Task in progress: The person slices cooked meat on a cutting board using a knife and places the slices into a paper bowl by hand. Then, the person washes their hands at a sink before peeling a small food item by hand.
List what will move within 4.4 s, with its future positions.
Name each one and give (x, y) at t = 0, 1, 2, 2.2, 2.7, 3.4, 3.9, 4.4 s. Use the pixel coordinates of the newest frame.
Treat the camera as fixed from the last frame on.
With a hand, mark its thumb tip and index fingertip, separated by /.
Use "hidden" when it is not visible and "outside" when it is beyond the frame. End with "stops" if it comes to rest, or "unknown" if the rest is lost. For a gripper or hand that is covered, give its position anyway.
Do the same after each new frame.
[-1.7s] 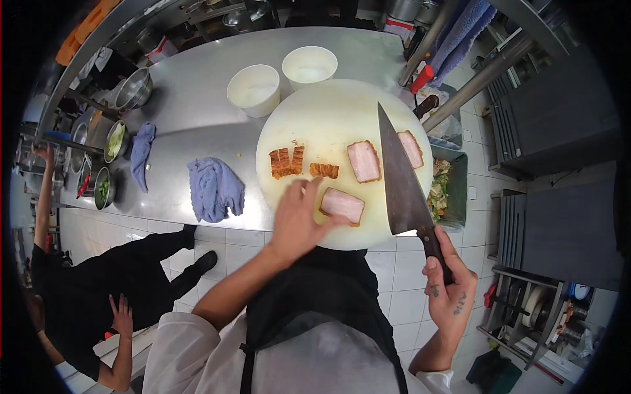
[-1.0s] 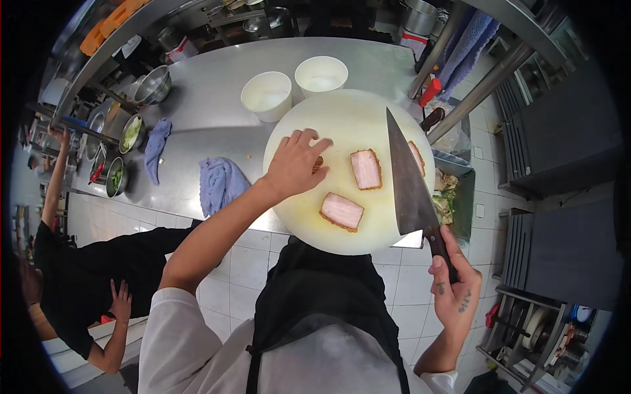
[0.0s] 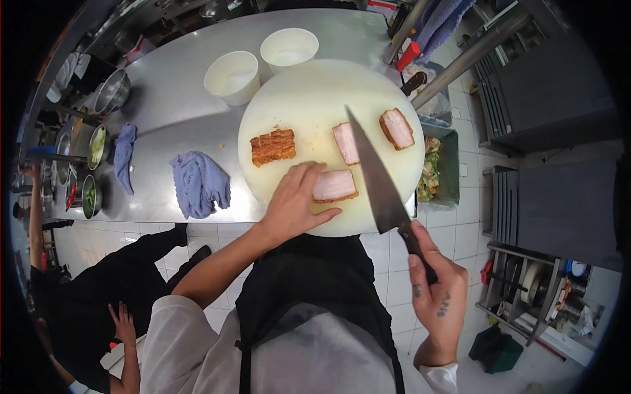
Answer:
large chef's knife: (386, 200) (339, 219) (331, 225) (324, 228) (321, 212) (351, 225) (354, 218) (350, 197)
left hand: (328, 200)/(323, 165) (324, 197)/(326, 175) (209, 196)/(204, 180) (289, 207)/(291, 182) (315, 199)/(316, 182) (335, 198)/(337, 176) (340, 193)/(340, 176) (340, 194)/(340, 173)
right hand: (417, 253)/(417, 223) (353, 279)/(353, 236) (354, 296)/(350, 256) (345, 292)/(343, 255) (336, 278)/(337, 235) (374, 288)/(374, 251) (373, 278)/(373, 240) (367, 256)/(370, 213)

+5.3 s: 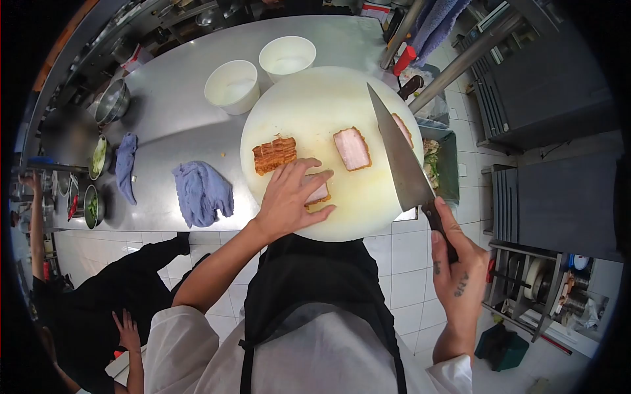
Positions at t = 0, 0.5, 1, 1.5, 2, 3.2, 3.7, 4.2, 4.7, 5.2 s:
large chef's knife: (407, 175) (432, 171) (401, 180) (386, 181) (369, 162) (355, 163) (393, 172) (389, 170) (381, 155) (431, 159)
left hand: (331, 200)/(326, 172) (365, 169)/(369, 130) (350, 169)/(351, 139) (351, 165)/(352, 147) (351, 166)/(349, 144) (341, 167)/(342, 152) (361, 162)/(365, 142) (363, 161)/(363, 145) (366, 161)/(366, 137) (205, 195)/(195, 181)
right hand: (440, 231)/(442, 194) (461, 222)/(464, 189) (430, 220)/(422, 190) (412, 228)/(404, 193) (391, 208)/(389, 171) (374, 213)/(374, 173) (418, 218)/(414, 186) (411, 223)/(408, 187) (400, 200)/(400, 165) (455, 215)/(456, 183)

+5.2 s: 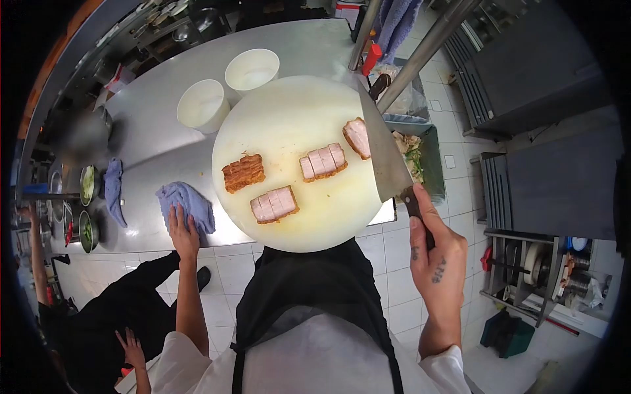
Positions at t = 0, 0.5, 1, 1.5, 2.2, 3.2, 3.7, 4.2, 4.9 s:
large chef's knife: (388, 164) (427, 161) (455, 157) (395, 146) (382, 142) (363, 127) (369, 149) (359, 141) (352, 133)
left hand: (188, 213)/(177, 201) (322, 158)/(292, 130) (351, 142)/(363, 103) (350, 141)/(345, 113) (346, 142)/(346, 118) (349, 141)/(346, 118) (341, 145)/(337, 124) (339, 140)/(335, 127) (341, 141)/(334, 121)
right hand: (419, 221)/(418, 187) (456, 210)/(454, 178) (478, 205)/(478, 175) (422, 183)/(417, 153) (410, 177)/(400, 151) (386, 160)/(379, 131) (397, 185)/(387, 157) (384, 177)/(375, 146) (379, 178)/(372, 141)

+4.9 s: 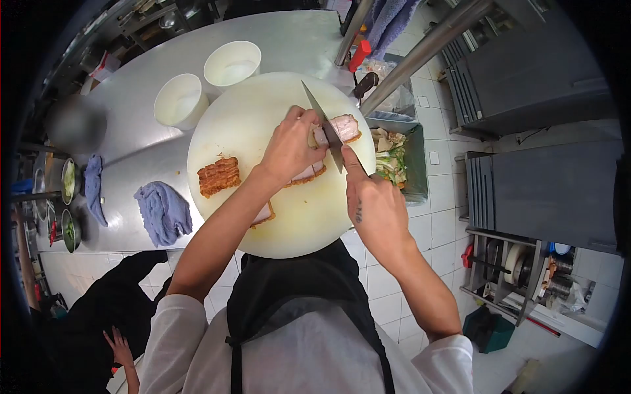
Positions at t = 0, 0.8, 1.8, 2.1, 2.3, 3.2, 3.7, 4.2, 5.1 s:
large chef's knife: (332, 140) (375, 152) (383, 140) (403, 190) (425, 224) (384, 209) (382, 185) (380, 191) (380, 191)
browned sliced pork belly: (219, 176) (219, 176) (219, 176) (219, 176) (219, 176) (219, 176) (219, 176) (218, 175) (246, 207)
left hand: (321, 145)/(314, 123) (343, 139)/(340, 117) (344, 148)/(336, 122) (224, 269)/(213, 262) (201, 279)/(194, 276) (197, 268)/(188, 260) (210, 197)/(190, 166) (214, 191)/(204, 158) (239, 224)/(231, 194)
right hand: (358, 188)/(353, 149) (407, 189)/(400, 159) (409, 190)/(412, 152) (447, 247)/(450, 215) (451, 261)/(454, 239) (399, 207)/(403, 210) (386, 176)/(390, 171) (234, 184)/(224, 152) (259, 218)/(244, 188)

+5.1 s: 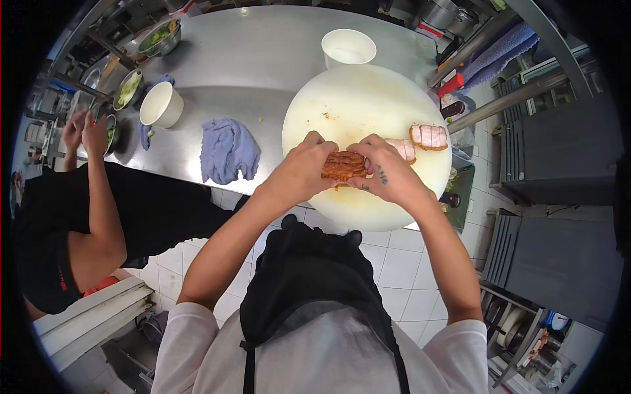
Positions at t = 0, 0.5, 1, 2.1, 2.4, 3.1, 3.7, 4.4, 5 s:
browned sliced pork belly: (343, 165) (340, 172) (341, 171) (399, 149) (389, 151) (386, 149) (447, 126) (440, 133) (439, 134)
pink pork belly slab: (399, 151) (399, 151) (399, 151) hidden hidden hidden (443, 142) hidden hidden
left hand: (331, 178)/(335, 148) (328, 189)/(331, 150) (330, 185)/(335, 154) (382, 163)/(387, 133) (370, 163)/(375, 134) (372, 166)/(376, 131) (425, 136)/(430, 109) (423, 148)/(430, 113) (425, 150)/(426, 109)
right hand: (353, 179)/(351, 148) (354, 191)/(351, 147) (351, 186)/(349, 157) (408, 166)/(403, 127) (396, 170)/(393, 128) (393, 167)/(392, 129) (444, 142)/(447, 108) (438, 152)/(444, 104) (433, 150)/(445, 109)

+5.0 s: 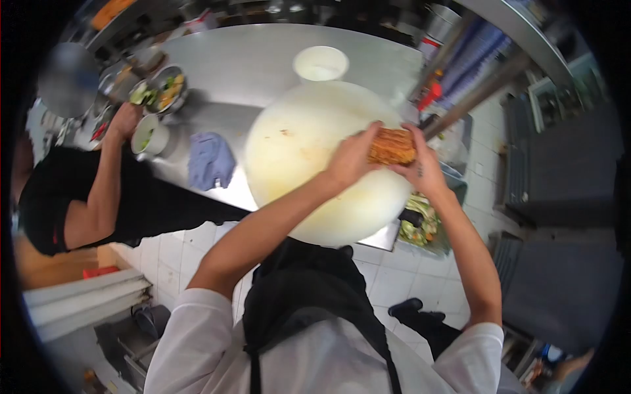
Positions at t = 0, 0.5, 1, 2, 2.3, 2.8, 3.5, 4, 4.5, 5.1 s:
browned sliced pork belly: (392, 147) (393, 146) (394, 146) (353, 70) (321, 50) (325, 56) (317, 67) stops
left hand: (380, 164)/(380, 122) (379, 166)/(372, 117) (378, 164)/(368, 117) (341, 90)/(327, 54) (315, 58)/(308, 52) (324, 57)/(315, 58) (235, 115)/(235, 113) (272, 337)/(277, 342) (261, 299)/(258, 296) (280, 351)/(282, 354)
right hand: (390, 165)/(402, 120) (391, 164)/(403, 119) (389, 164)/(409, 116) (342, 89)/(363, 48) (315, 57)/(324, 44) (316, 58)/(326, 52) (327, 118)/(336, 106) (299, 300)/(296, 284) (292, 325)/(289, 318) (315, 111)/(316, 112)

